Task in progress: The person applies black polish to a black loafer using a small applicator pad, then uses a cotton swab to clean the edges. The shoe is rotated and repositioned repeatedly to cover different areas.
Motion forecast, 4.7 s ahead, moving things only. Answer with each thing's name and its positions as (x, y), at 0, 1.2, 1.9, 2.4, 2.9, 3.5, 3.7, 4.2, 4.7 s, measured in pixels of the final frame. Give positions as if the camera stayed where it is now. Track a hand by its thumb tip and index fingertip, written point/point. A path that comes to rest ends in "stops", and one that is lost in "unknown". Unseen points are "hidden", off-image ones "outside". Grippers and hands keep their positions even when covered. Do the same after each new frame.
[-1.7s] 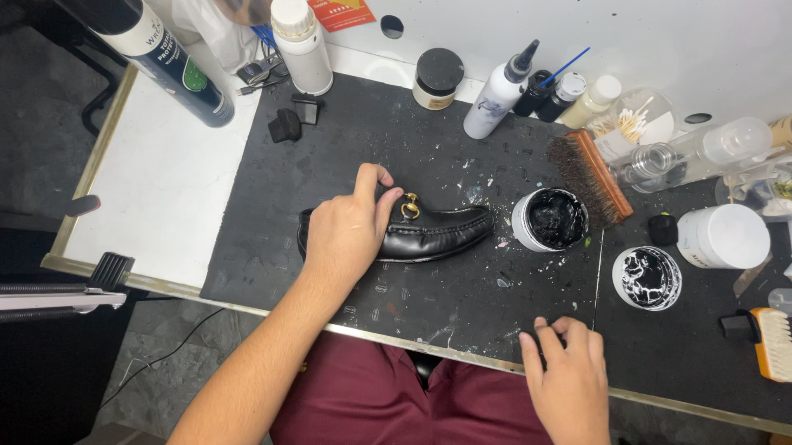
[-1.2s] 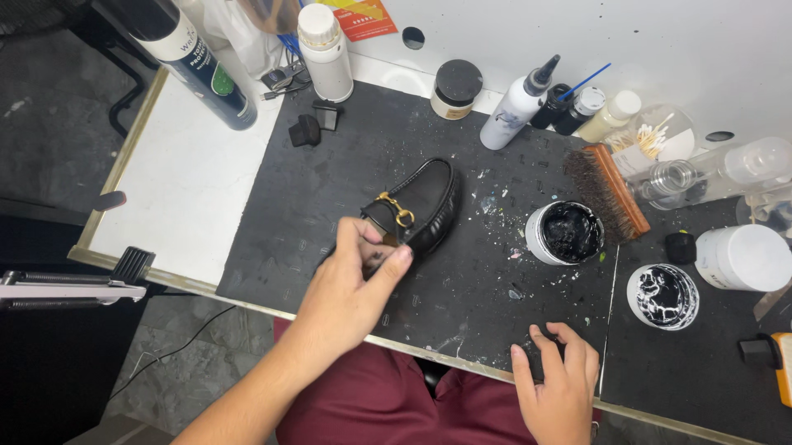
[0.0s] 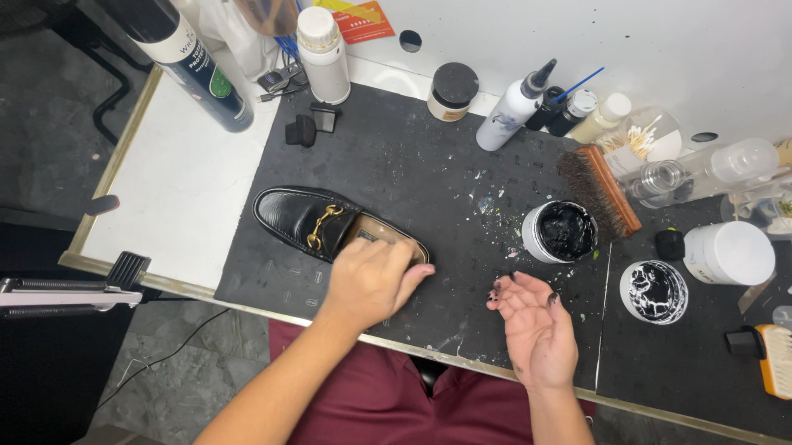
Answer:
black loafer with gold horsebit: (337, 231) (353, 237) (393, 244) (404, 250) (406, 228) (406, 231) (405, 234) (395, 264) (396, 261)
left hand: (431, 271)/(409, 259) (403, 200)/(408, 173) (385, 173)/(375, 170) (396, 178)/(385, 184) (310, 153)/(351, 162) (353, 160)/(371, 164) (365, 170)/(386, 179) (372, 188)/(381, 224) (422, 355)/(409, 311)
right hand: (554, 298)/(516, 278) (545, 304)/(516, 286) (484, 314)/(472, 292) (473, 308)/(463, 279) (509, 303)/(492, 280) (509, 304)/(491, 281) (511, 304)/(494, 282) (514, 303)/(502, 292) (473, 313)/(492, 285)

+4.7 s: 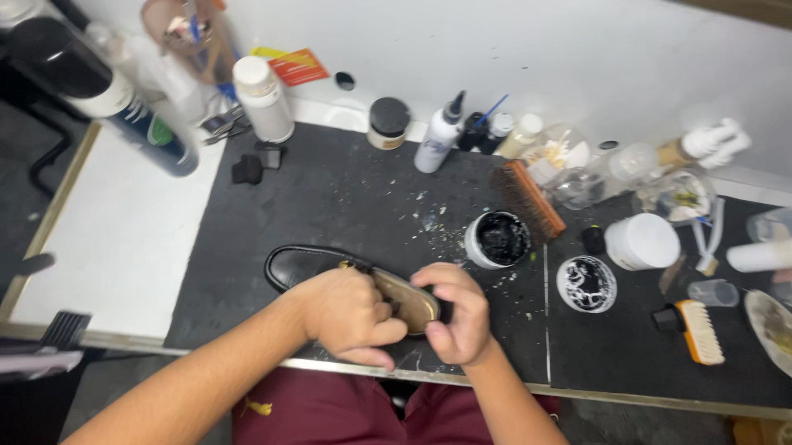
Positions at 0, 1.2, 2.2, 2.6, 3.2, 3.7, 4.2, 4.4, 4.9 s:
black loafer with gold horsebit: (356, 282) outside outside stops
left hand: (389, 368)/(373, 328) (252, 283)/(281, 290) (365, 291)/(351, 247) (360, 333)/(351, 287) (325, 211)/(352, 201) (357, 212)/(384, 191) (415, 252)/(413, 232) (442, 282)/(438, 243) (509, 283)/(472, 199)
right hand: (430, 320)/(444, 290) outside (397, 301)/(398, 258) (420, 341)/(423, 300) (429, 356)/(431, 316) (422, 242)/(445, 205) (399, 291)/(422, 249) (424, 287)/(417, 254) (554, 283)/(629, 273)

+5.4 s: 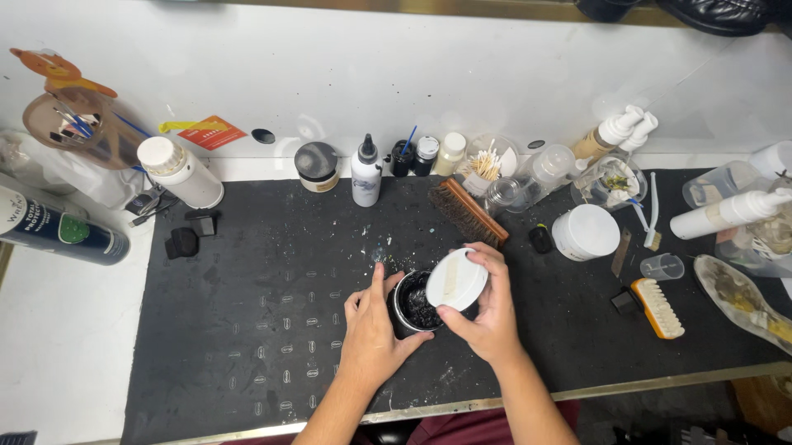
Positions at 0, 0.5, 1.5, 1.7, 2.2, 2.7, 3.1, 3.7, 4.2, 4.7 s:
black loafer with gold horsebit: (718, 16) (718, 16) (718, 16) (718, 16) (718, 16) (718, 16) (718, 16) (718, 16) outside outside
jar of black polish: (417, 304) (421, 309) (424, 297) (429, 292) (485, 295) (527, 290) stops
white jar lid with tape label: (457, 281) (425, 295) (432, 285) (436, 282) (497, 287) (542, 281) (540, 280) (535, 286) stops
left hand: (429, 344)/(375, 266) (424, 335)/(375, 260) (428, 323)/(378, 253) (428, 315)/(385, 249) (475, 321)/(444, 247) (515, 312)/(492, 240) (517, 310)/(494, 239) (527, 337)/(495, 258) (396, 362)/(377, 328) (390, 363)/(383, 329)
right hand: (439, 309)/(471, 257) (416, 330)/(429, 300) (415, 327)/(421, 266) (419, 317)/(443, 268) (481, 326)/(499, 286) (513, 307)/(541, 272) (512, 302)/(553, 272) (615, 202)/(662, 170) outside outside

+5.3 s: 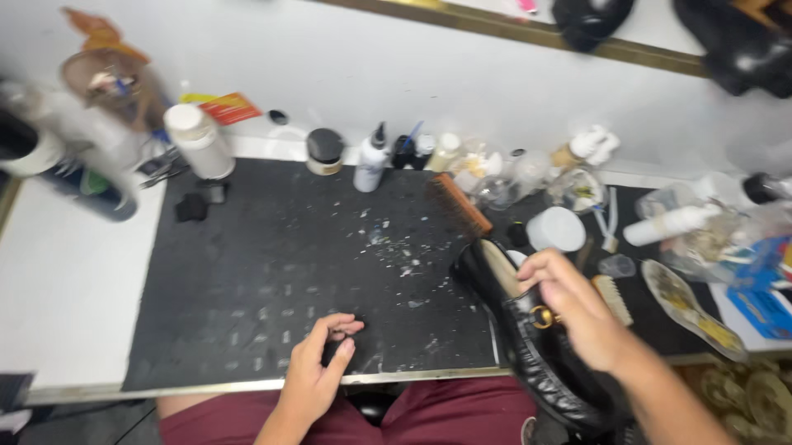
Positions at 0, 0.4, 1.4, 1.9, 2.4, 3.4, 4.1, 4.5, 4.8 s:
black loafer with gold horsebit: (532, 334) (323, 303) (331, 310) (345, 307) (364, 286) (299, 261) (305, 267) stops
left hand: (345, 343)/(345, 319) (254, 345)/(245, 323) (305, 269)/(320, 237) (308, 272)/(325, 247) (306, 254)/(323, 231) (358, 246)/(355, 213) (348, 335)/(390, 290) unknown
right hand: (545, 289)/(524, 280) (331, 304)/(320, 268) (429, 302)/(418, 284) (426, 304)/(413, 299) (416, 309)/(408, 307) (413, 308)/(406, 307) (409, 302)/(398, 303) (408, 303)/(401, 294) (390, 341)/(388, 311)

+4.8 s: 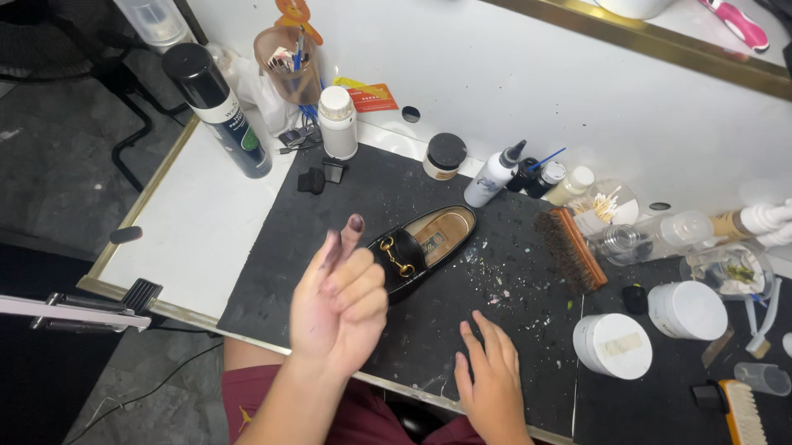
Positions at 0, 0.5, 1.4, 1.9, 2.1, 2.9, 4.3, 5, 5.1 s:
black sponge applicator: (311, 182) (311, 182) (311, 182) (311, 182) (311, 182) (306, 185) (514, 294) (513, 284) (519, 285)
black sponge applicator: (635, 299) (635, 299) (635, 299) (635, 299) (635, 299) (635, 299) (636, 300) (590, 323) (580, 327)
left hand: (329, 234)/(350, 221) (476, 307)/(481, 304) (477, 320)/(484, 303) (471, 338)/(467, 329) (462, 345)/(458, 337) (316, 200)/(305, 168) (518, 309)/(516, 284) (516, 301)/(516, 281) (525, 315)/(527, 295)
right hand: (460, 361)/(466, 330) (476, 374)/(491, 338) (477, 327)/(497, 296) (466, 337)/(461, 316) (457, 343)/(458, 330) (515, 363)/(533, 341) (634, 302)/(653, 285) (611, 331)/(617, 314) (596, 336)/(605, 318)

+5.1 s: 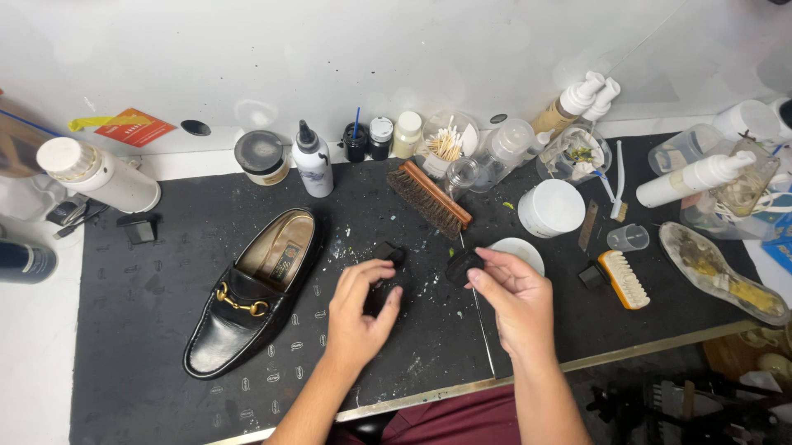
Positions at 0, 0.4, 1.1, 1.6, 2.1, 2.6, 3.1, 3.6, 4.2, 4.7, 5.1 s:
black loafer with gold horsebit: (252, 292) (252, 292) (252, 292) (252, 292) (252, 292) (252, 292) (262, 284) (244, 296) (157, 302) (152, 302) (170, 307)
black loafer with orange-tan insole: hidden hidden hidden outside outside outside outside (525, 203) (248, 423) outside outside
black sponge applicator: (390, 255) (390, 255) (390, 255) (390, 255) (390, 255) (411, 247) (405, 243) stops
black sponge applicator: (464, 267) (424, 305) (422, 296) (434, 289) (423, 284) stops
black sponge applicator: (592, 276) (592, 276) (592, 276) (600, 283) (590, 276) (579, 262) (564, 265) (564, 265) (564, 265) hidden hidden
left hand: (397, 290)/(389, 272) (419, 321)/(412, 293) (418, 317)/(423, 292) (425, 313)/(426, 281) (394, 298)/(385, 270) (388, 259)/(390, 236) (244, 281)/(246, 264) (249, 274)/(242, 256) (118, 339)/(129, 310) (210, 416)/(192, 386) (231, 415)/(199, 381)
right hand: (474, 274)/(477, 252) (437, 316)/(439, 291) (475, 328)/(489, 309) (580, 277)/(614, 272) (570, 282)/(625, 267) (570, 271)/(590, 236) unknown

